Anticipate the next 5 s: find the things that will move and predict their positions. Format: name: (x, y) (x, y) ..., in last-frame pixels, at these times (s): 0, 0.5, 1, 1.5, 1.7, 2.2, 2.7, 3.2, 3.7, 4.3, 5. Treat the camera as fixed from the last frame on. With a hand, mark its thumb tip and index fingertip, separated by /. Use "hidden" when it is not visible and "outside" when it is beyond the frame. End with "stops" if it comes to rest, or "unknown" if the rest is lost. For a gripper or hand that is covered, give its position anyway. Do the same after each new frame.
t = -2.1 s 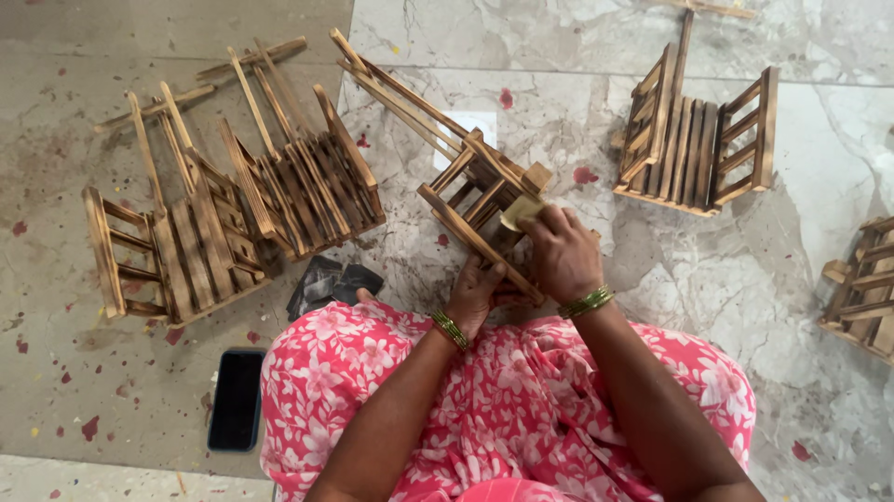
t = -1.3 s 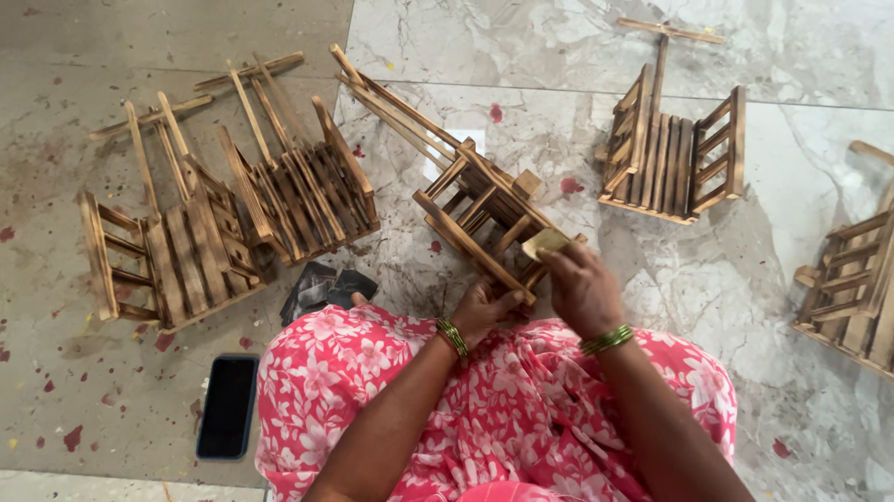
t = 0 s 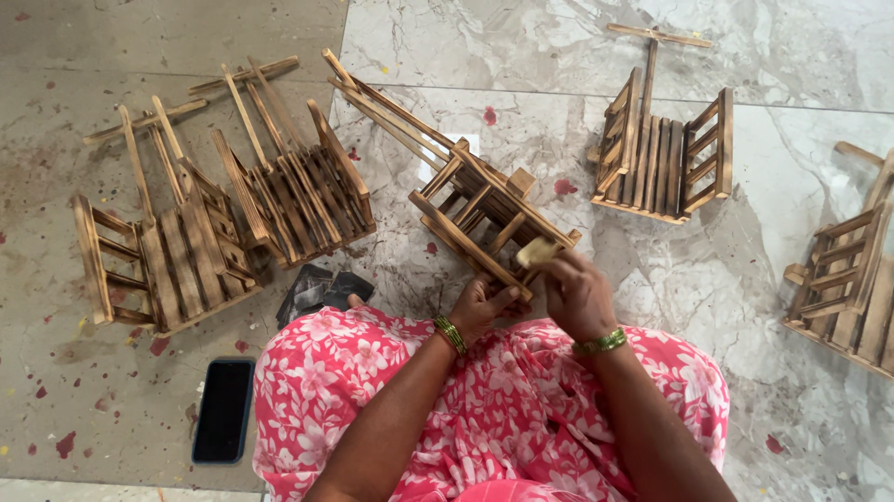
folded sandpaper piece: (536, 252) (546, 248) (518, 269) (521, 267) (554, 240) (546, 247) (527, 260) (510, 272) (512, 271) (543, 241) (513, 267)
right hand: (545, 264)/(533, 268) (551, 258)/(540, 255) (528, 282)/(518, 282) (533, 284)/(524, 278) (559, 254)/(552, 251) (549, 262)/(543, 259) (536, 270)/(525, 274) (522, 285)/(511, 284) (526, 289)/(515, 284) (551, 259)/(543, 252) (524, 283)/(516, 282)

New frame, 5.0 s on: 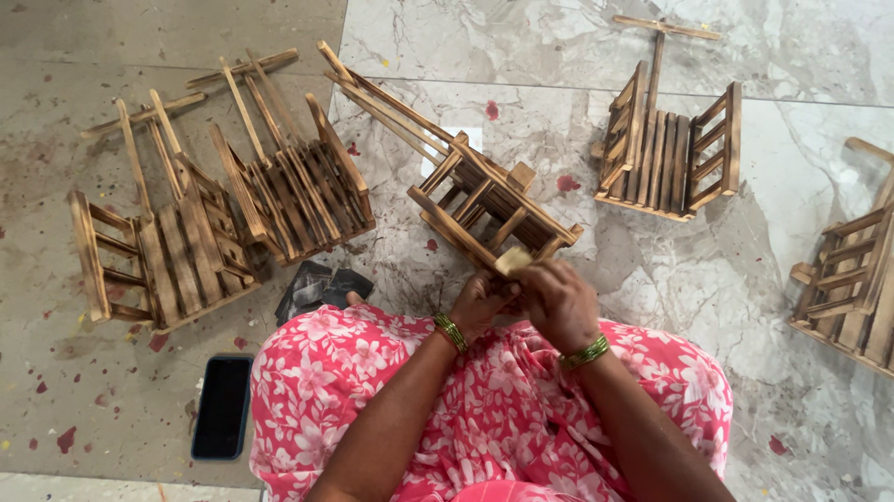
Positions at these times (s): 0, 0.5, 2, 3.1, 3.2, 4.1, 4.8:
folded sandpaper piece: (513, 261) (536, 238) (509, 231) (521, 220) (505, 242) (506, 237) (515, 226)
left hand: (516, 286)/(523, 280) (516, 286)/(520, 283) (482, 250)/(488, 243) stops
right hand: (525, 277)/(517, 276) (546, 253)/(538, 252) (512, 248)/(511, 247) (532, 232)/(527, 230) (522, 256)/(513, 252) (519, 247)/(512, 248) (530, 235)/(522, 238)

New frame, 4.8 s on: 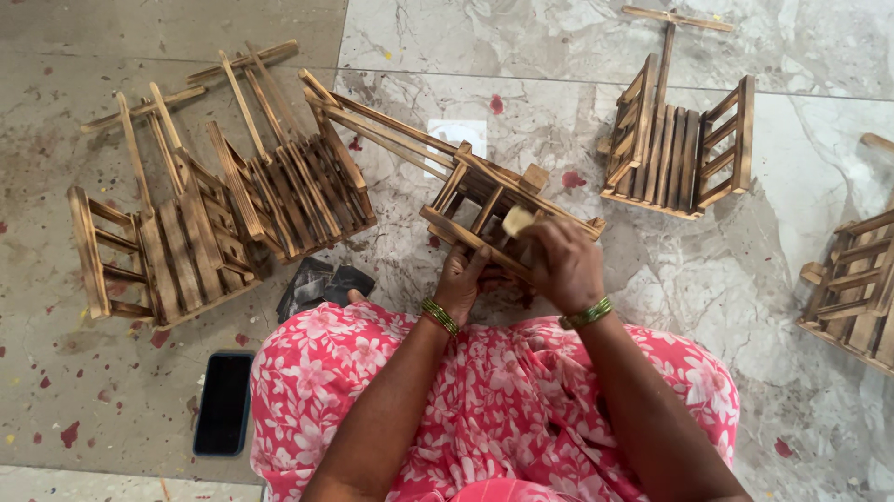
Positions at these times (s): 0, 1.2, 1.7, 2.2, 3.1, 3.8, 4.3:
wooden toy cart: (492, 208) (491, 207) (491, 206) (490, 211) (540, 182) (570, 218) (565, 215)
folded sandpaper piece: (518, 222) (507, 234) (501, 238) (579, 216) (635, 177) (657, 180) (702, 219)
left hand: (487, 246)/(492, 240) (486, 244)/(492, 237) (486, 242)/(491, 235) (444, 219)/(423, 168) (506, 218)/(500, 193) (558, 255)/(553, 261) (543, 253)/(542, 256)
right hand: (533, 230)/(525, 234) (523, 244)/(515, 243) (522, 252)/(514, 245) (579, 224)/(581, 219) (635, 186)/(634, 177) (656, 191)/(656, 182) (686, 225)/(696, 218)

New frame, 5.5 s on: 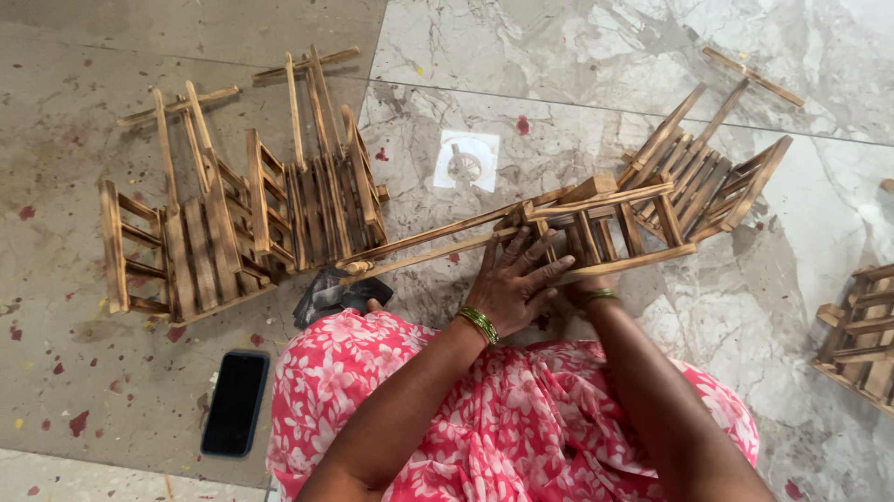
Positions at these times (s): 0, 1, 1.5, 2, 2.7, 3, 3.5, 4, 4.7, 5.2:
left hand: (554, 293)/(572, 260) (510, 282)/(512, 226) (465, 263)/(486, 231) (476, 266)/(477, 242) (475, 269)/(490, 230) (475, 271)/(482, 237) (477, 273)/(486, 233) (479, 277)/(485, 233) (487, 278)/(493, 228) (489, 278)/(493, 228)
right hand: (547, 274)/(557, 240) (548, 261)/(557, 231) (560, 264)/(568, 251) (546, 272)/(548, 258) (533, 281)/(529, 256) (565, 266)/(568, 257) (553, 260)/(563, 250) (561, 261)/(573, 245) (525, 272)/(532, 265) (536, 274)/(544, 256)

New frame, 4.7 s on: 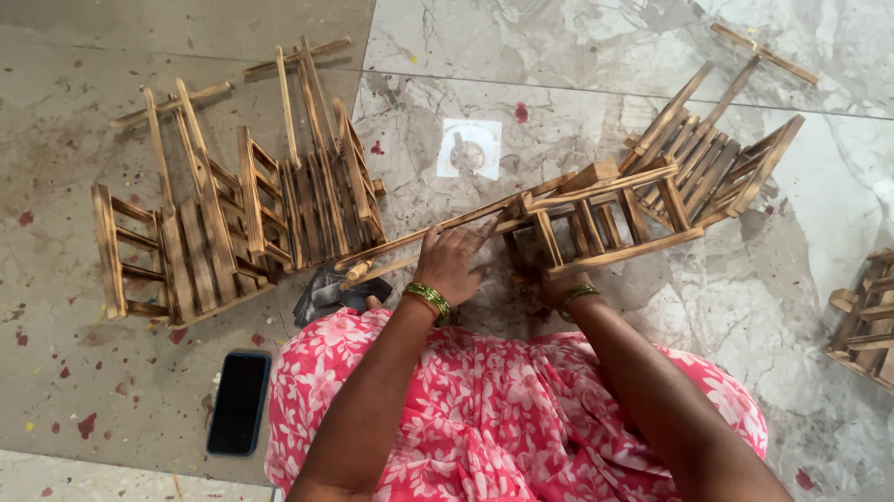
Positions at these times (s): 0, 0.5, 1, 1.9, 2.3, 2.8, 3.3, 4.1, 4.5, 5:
folded sandpaper piece: hidden hidden hidden hidden hidden (507, 238) (552, 216) (563, 192) (562, 192) (584, 189)
right hand: (527, 262)/(533, 255) (537, 263)/(545, 245) (546, 249)/(547, 246) (548, 250)/(559, 226) (526, 267)/(515, 246) (524, 247)/(516, 250) (574, 226)/(564, 227) (565, 209)/(557, 210) (566, 212)/(559, 206) (592, 207)/(582, 202)

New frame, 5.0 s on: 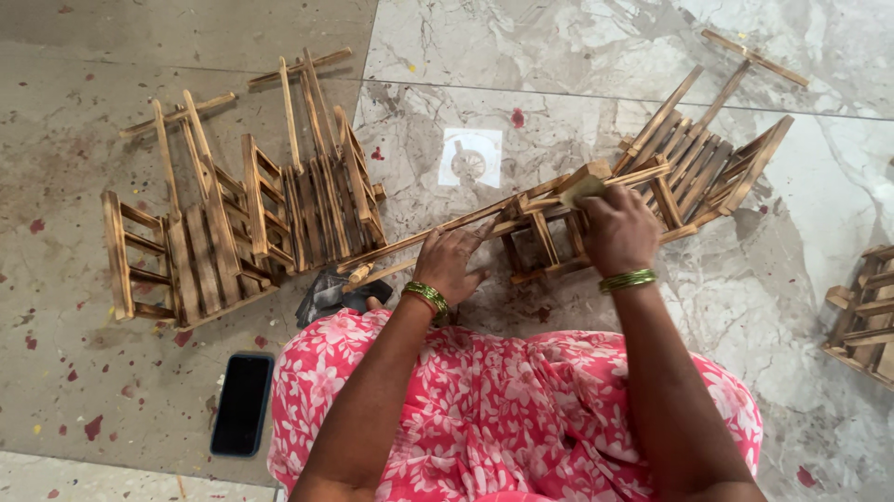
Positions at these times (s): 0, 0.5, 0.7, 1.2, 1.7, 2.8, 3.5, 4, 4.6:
wooden toy cart: (576, 220) (575, 222) (574, 221) (573, 221) (572, 221) (525, 225) (520, 267) stops
folded sandpaper piece: (581, 191) (579, 227) (577, 207) (573, 207) (571, 206) (702, 204) (582, 272) (577, 279) (538, 287)
wooden toy cart: (314, 205) (314, 205) (314, 205) (314, 205) (314, 205) (314, 205) (314, 205) (295, 197) (299, 196)
left hand: (490, 273)/(492, 219) (488, 272)/(491, 218) (489, 274)/(490, 218) (489, 281)/(489, 219) (488, 280)/(487, 218) (505, 188)/(509, 170) (475, 225)/(462, 186) (396, 229)/(377, 198) (414, 267)/(400, 228)
right hand: (590, 210)/(580, 204) (600, 239)/(581, 240) (589, 220)/(574, 218) (587, 216)/(571, 219) (581, 220)/(570, 217) (695, 215)/(702, 199) (586, 277)/(579, 264) (579, 285)/(576, 275) (545, 294)/(543, 285)

